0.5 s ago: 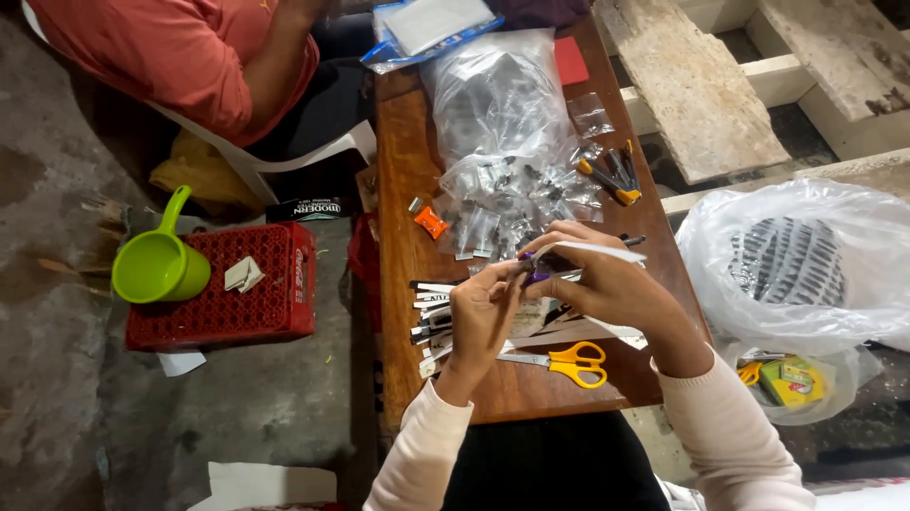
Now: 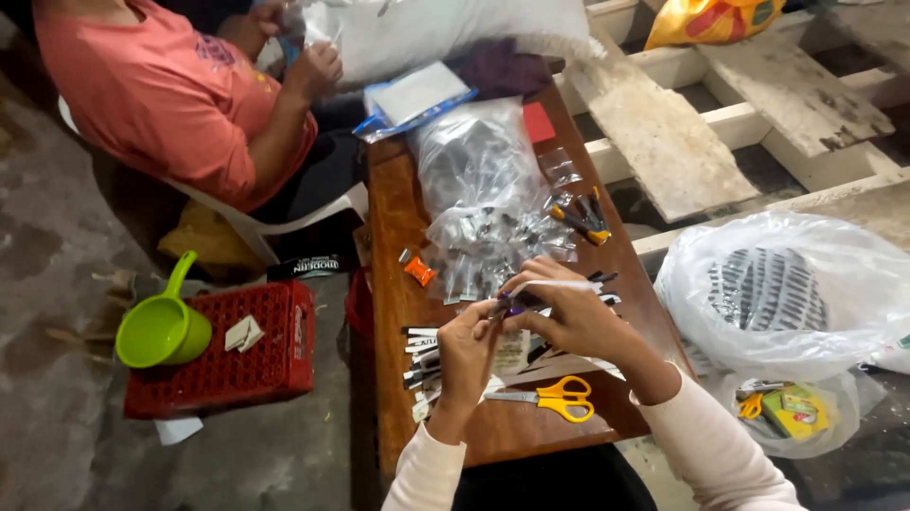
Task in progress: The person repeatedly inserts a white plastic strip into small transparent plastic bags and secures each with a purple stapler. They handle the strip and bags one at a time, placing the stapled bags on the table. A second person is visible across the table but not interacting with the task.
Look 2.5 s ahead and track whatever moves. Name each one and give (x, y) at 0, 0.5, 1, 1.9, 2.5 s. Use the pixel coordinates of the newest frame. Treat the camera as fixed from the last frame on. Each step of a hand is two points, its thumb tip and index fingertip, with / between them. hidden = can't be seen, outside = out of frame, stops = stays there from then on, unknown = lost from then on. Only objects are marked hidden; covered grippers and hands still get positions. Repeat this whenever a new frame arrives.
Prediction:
white strip with stapled bags: (520, 287) (495, 277) (375, 254) (456, 251) (448, 255)
purple stapler: (516, 304) (526, 278) (522, 295) hidden hidden
small transparent plastic bag: hidden hidden hidden (521, 298) (493, 303)
left hand: (510, 316)/(512, 308) (497, 306)/(495, 301) (422, 300)/(426, 296) (482, 322)/(483, 322) (473, 317)/(481, 308)
right hand: (498, 327)/(508, 301) (518, 309)/(516, 271) (519, 310)/(531, 278) (531, 274)/(523, 273) (508, 300)/(504, 291)

